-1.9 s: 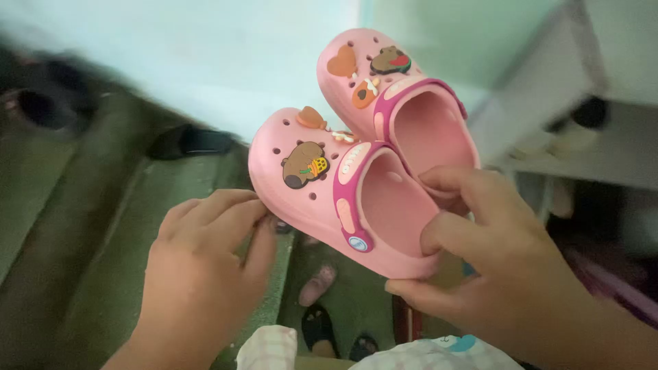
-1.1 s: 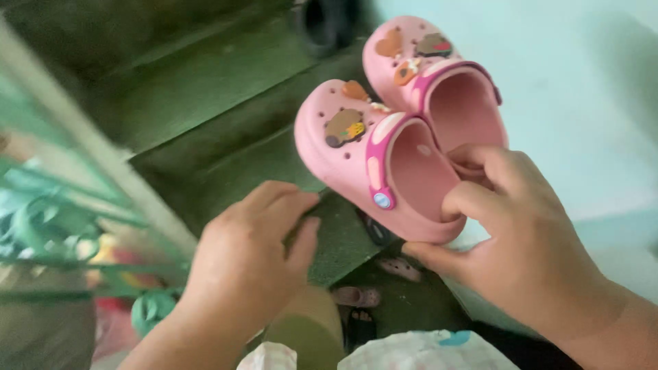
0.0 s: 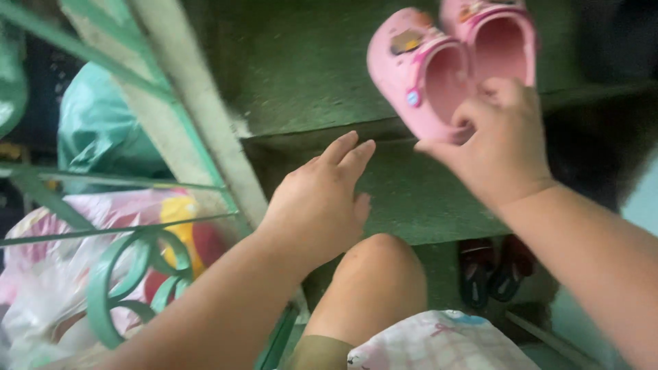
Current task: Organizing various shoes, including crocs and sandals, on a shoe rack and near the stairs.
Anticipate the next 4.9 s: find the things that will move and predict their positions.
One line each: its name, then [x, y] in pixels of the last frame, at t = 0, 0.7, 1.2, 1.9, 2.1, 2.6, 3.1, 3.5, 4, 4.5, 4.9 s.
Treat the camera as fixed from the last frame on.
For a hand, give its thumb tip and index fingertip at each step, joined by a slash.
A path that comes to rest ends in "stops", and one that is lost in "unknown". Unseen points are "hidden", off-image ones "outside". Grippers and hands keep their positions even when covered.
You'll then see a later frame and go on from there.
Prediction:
pair of light pink crocs with charms: [458, 62] [417, 61] [363, 72] [363, 72] hidden hidden hidden hidden hidden hidden hidden
left hand: [361, 205]/[368, 143] [349, 182]/[361, 134] [422, 194]/[440, 162] [610, 284]/[650, 262] outside outside outside outside outside outside outside
right hand: [426, 150]/[463, 133] [397, 139]/[410, 91] [461, 170]/[478, 125] [649, 358]/outside outside outside outside outside outside outside outside

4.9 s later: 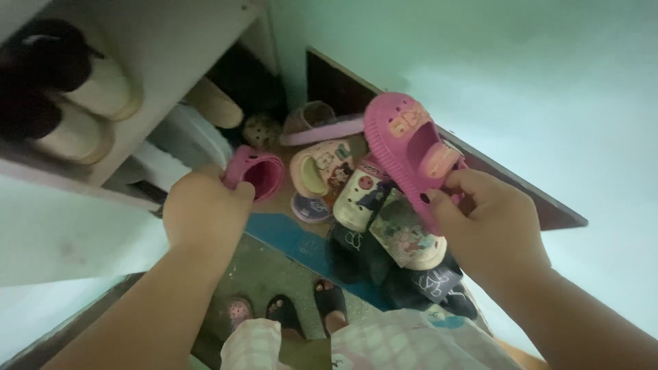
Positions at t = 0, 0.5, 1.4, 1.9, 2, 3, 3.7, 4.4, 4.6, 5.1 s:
dark pink croc with peach strap label: [413, 156] [327, 147] [114, 57] [29, 21] [42, 14] outside outside outside stops
dark pink croc with plain strap: [254, 175] [224, 163] [119, 109] [64, 98] [59, 84] outside outside outside stops
left hand: [243, 189]/[226, 188] [164, 241]/[182, 239] [19, 246]/[45, 239] outside outside outside outside outside outside [278, 222]/[276, 200]
right hand: [432, 196]/[440, 192] [341, 168]/[349, 166] [56, 133]/[124, 119] outside/[29, 96] outside/[49, 91] outside outside outside [98, 166]/[76, 110] [401, 227]/[407, 213]

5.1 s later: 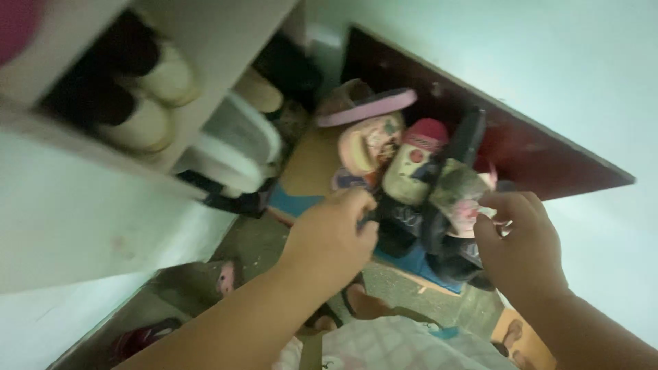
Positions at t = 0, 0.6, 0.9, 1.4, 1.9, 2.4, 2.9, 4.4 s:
cream cartoon croc with forward pink strap: [414, 161] [414, 161] [429, 164] [425, 167] [431, 155] [402, 126] [409, 148] [436, 213]
cream cartoon croc with pink heel strap: [481, 185] [481, 185] [481, 185] [497, 204] [500, 211] [519, 180] [553, 112] [452, 95]
left hand: [374, 224]/[368, 204] [431, 194]/[411, 212] [441, 184]/[423, 199] [436, 181]/[413, 195] [442, 162]/[417, 183] [411, 148]/[376, 162] [400, 167]/[374, 187] [370, 227]/[366, 233]
right hand: [481, 220]/[484, 205] [517, 225]/[530, 229] [524, 213]/[523, 225] [507, 199]/[505, 166] [517, 204]/[507, 191] [560, 172]/[546, 157] [616, 133]/[614, 130] [512, 142]/[525, 124]

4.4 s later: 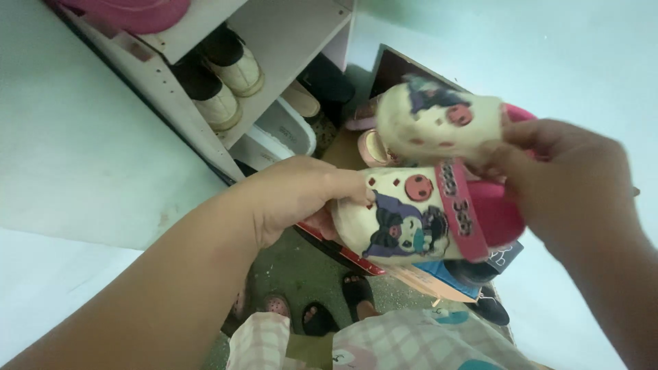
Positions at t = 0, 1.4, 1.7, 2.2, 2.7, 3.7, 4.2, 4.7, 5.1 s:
cream cartoon croc with forward pink strap: [427, 214] [395, 83] outside outside outside outside outside hidden hidden
cream cartoon croc with pink heel strap: [452, 123] [412, 1] outside outside outside outside outside hidden hidden
left hand: [365, 194]/[364, 211] [291, 65]/[334, 119] [342, 47]/[359, 76] [333, 4]/outside [323, 9]/outside [346, 5]/outside outside [379, 127]/[382, 124] [419, 206]/[422, 184]
right hand: [490, 155]/[504, 145] [446, 52]/[458, 31] outside outside outside outside outside [485, 114]/[490, 119] [490, 253]/[485, 248]

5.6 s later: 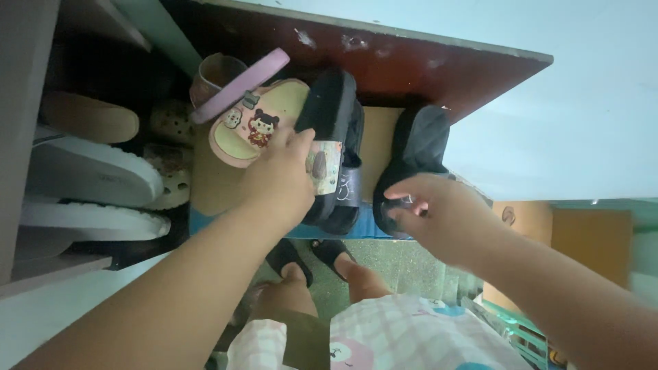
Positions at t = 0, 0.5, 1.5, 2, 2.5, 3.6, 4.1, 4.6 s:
black slide with patterned strap: [324, 149] [303, 187] [148, 352] outside outside outside outside outside
left hand: [304, 175]/[311, 135] [295, 197]/[301, 186] outside outside outside outside outside outside
right hand: [391, 214]/[389, 194] [357, 209]/[353, 191] [234, 311]/[231, 281] [188, 350]/[184, 326] [171, 357]/[161, 342] [146, 358]/[127, 336] outside/[142, 334] outside

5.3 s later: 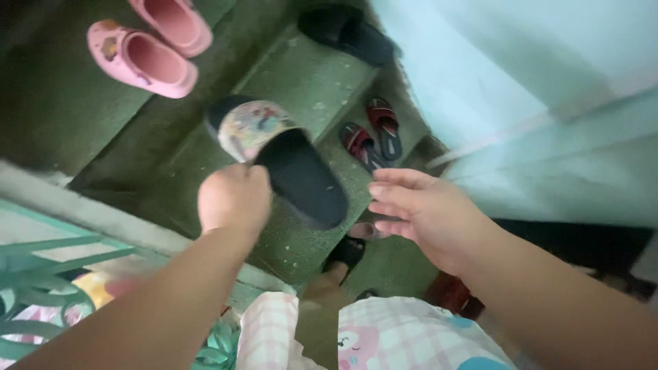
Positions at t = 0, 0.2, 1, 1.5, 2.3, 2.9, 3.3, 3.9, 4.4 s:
black slide with patterned strap: [276, 159] [221, 171] [100, 165] [84, 142] [94, 110] hidden hidden hidden hidden
left hand: [255, 170]/[253, 181] [196, 187]/[196, 196] [81, 199]/[80, 203] [55, 161]/[73, 173] [219, 164]/[226, 175] [486, 224]/[477, 221] [619, 351]/[591, 330] outside outside
right hand: [377, 188]/[372, 178] [358, 176]/[345, 172] [323, 151]/[307, 152] [324, 132]/[303, 133] [392, 138]/[365, 135] [648, 270]/[591, 241] outside outside outside

